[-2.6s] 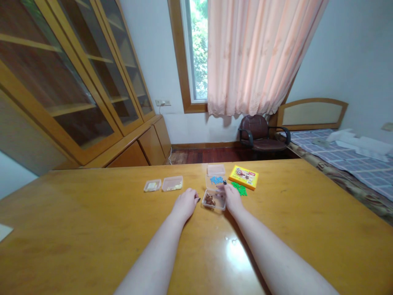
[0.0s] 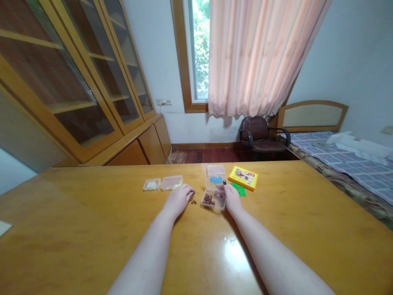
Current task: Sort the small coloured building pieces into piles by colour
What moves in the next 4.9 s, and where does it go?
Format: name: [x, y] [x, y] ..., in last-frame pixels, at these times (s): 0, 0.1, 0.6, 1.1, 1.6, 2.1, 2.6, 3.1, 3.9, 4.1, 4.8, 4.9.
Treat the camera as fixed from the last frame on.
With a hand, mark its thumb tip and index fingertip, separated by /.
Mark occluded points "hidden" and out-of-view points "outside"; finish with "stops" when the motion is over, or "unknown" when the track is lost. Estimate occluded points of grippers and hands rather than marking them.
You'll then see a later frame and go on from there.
small brown building piece: [193, 202] [193, 202] [193, 202] [193, 200] [192, 200] [205, 194] hidden hidden hidden hidden hidden hidden
left hand: [193, 193]/[195, 194] [190, 197]/[192, 198] [192, 201]/[192, 202] [190, 200]/[192, 200] [190, 201]/[192, 202] [202, 194]/[204, 192] [188, 202]/[189, 201] [189, 198]/[189, 201] [193, 203]/[193, 200] [194, 204]/[194, 202] [202, 195]/[205, 190] [202, 197]/[205, 189]

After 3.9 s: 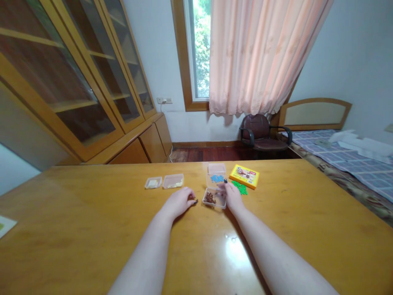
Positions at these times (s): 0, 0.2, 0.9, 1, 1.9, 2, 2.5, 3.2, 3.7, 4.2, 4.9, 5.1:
clear plastic box with brown pieces: [214, 197] [214, 198] [215, 199] [215, 199] [213, 199] [214, 198] [213, 196] [213, 196] [209, 191] stops
left hand: [194, 202]/[194, 199] [195, 203]/[195, 201] [203, 194]/[206, 189] [203, 196]/[206, 188] [202, 192]/[203, 194] [206, 194]/[207, 189] [211, 207]/[202, 178] [211, 205]/[203, 178] [207, 191]/[205, 183] [203, 189]/[205, 188] [201, 188]/[199, 184] [195, 190]/[193, 182]
right hand: [223, 182]/[219, 186] [224, 183]/[219, 186] [222, 184]/[218, 187] [223, 183]/[218, 187] [222, 184]/[218, 187] [223, 183]/[218, 186] [228, 179]/[217, 185] [227, 178]/[215, 184] [217, 187]/[215, 180] [214, 191]/[210, 188] [211, 192]/[212, 185] [211, 194]/[212, 184]

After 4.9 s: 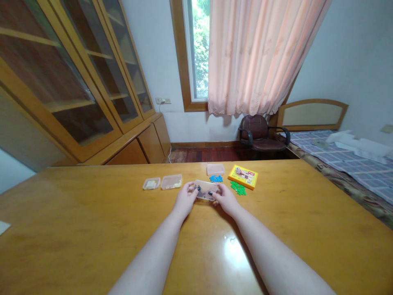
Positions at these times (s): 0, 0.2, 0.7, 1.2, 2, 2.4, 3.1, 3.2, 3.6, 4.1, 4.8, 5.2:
clear plastic box with brown pieces: [206, 191] [205, 193] [204, 194] [197, 183] [189, 177] stops
clear plastic hinged box: [216, 169] [216, 169] [216, 169] [216, 169] [219, 168] [217, 165] [217, 189] [218, 188] [215, 167] [218, 169] [219, 191] [212, 196]
pile of blue building pieces: [216, 179] [216, 179] [216, 179] [216, 179] [216, 179] [216, 179] [216, 179] [216, 179] [216, 179] [216, 179] [222, 202] [217, 208]
left hand: [200, 188]/[197, 184] [193, 191]/[191, 183] [207, 210]/[206, 188] [200, 196]/[196, 183] [215, 172]/[214, 166] [211, 171]/[211, 161] [210, 194]/[213, 186] [212, 194]/[215, 185] [214, 171]/[218, 162] [217, 176]/[223, 171] [215, 204]/[223, 193] [207, 203]/[215, 196]
right hand: [210, 193]/[211, 186] [210, 194]/[211, 184] [215, 188]/[214, 186] [216, 187]/[214, 185] [227, 179]/[224, 181] [228, 178]/[227, 175] [214, 189]/[213, 188] [214, 188]/[213, 186] [243, 177]/[239, 174] [247, 177]/[241, 176] [238, 176]/[231, 175] [229, 178]/[221, 175]

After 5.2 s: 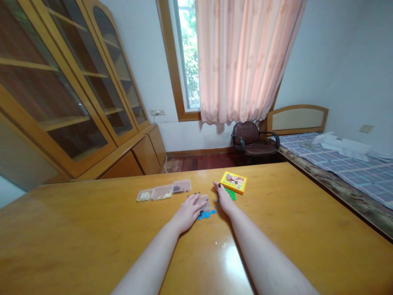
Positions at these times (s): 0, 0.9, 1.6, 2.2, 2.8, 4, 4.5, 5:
clear plastic hinged box: [203, 203] [183, 197] [204, 196] [201, 195] [203, 195] [209, 193] stops
pile of blue building pieces: [206, 215] [198, 216] stops
left hand: [199, 211]/[206, 203] [182, 195]/[182, 189] [199, 194]/[198, 187] [198, 197]/[196, 186] [198, 197]/[197, 186] [200, 195]/[200, 191] [190, 211]/[194, 208] [193, 209]/[195, 210]
right hand: [219, 185]/[212, 183] [194, 211]/[192, 201] [208, 191]/[208, 189] [202, 199]/[203, 190] [203, 200]/[202, 189] [220, 185]/[213, 183] [218, 183]/[215, 185] [216, 184]/[214, 188]

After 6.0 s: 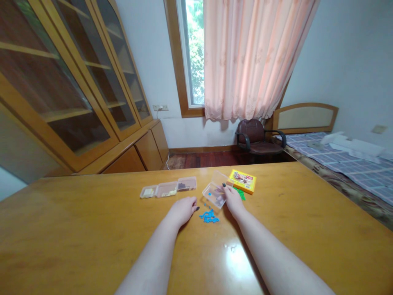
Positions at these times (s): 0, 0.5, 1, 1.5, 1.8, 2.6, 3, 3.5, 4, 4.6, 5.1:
clear plastic hinged box: [216, 193] [214, 191] [218, 189] [218, 188] [212, 195] [220, 188] [220, 188] [217, 192] [211, 199] [223, 186] [221, 186]
left hand: [197, 207]/[196, 209] [201, 194]/[201, 196] [198, 195]/[200, 195] [203, 204]/[203, 205] [197, 192]/[200, 193] [206, 207]/[209, 208] [204, 203]/[206, 205] [203, 206]/[202, 205] [202, 195]/[205, 195] [234, 234]/[229, 209] [217, 215]/[211, 199]
right hand: [222, 184]/[219, 189] [220, 185]/[214, 192] [226, 182]/[221, 187] [226, 183]/[222, 189] [220, 187]/[217, 194] [229, 182]/[223, 186] [228, 182]/[223, 187] [224, 183]/[221, 190] [218, 189]/[215, 196] [232, 181]/[227, 184] [231, 182]/[226, 184]

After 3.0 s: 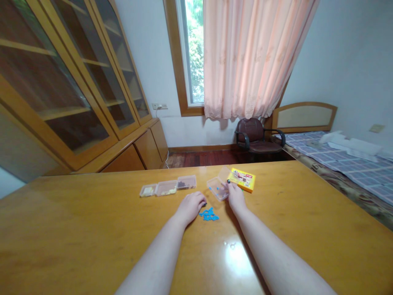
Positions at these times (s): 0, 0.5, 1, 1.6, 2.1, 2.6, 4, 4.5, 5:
clear plastic hinged box: [219, 187] [216, 190] [211, 197] [223, 185] [221, 185] [215, 191] stops
pile of blue building pieces: [209, 215] [209, 215] [209, 215] [206, 215] [204, 214] stops
left hand: [204, 202]/[206, 204] [203, 204]/[202, 204] [202, 193]/[204, 193] [233, 232]/[228, 207] [216, 213]/[210, 197] [194, 210]/[195, 207] [201, 204]/[203, 206] [201, 202]/[203, 201] [200, 202]/[201, 202]
right hand: [228, 180]/[222, 186] [224, 182]/[220, 189] [217, 188]/[214, 194] [232, 180]/[227, 182] [230, 180]/[225, 183] [222, 184]/[218, 189] stops

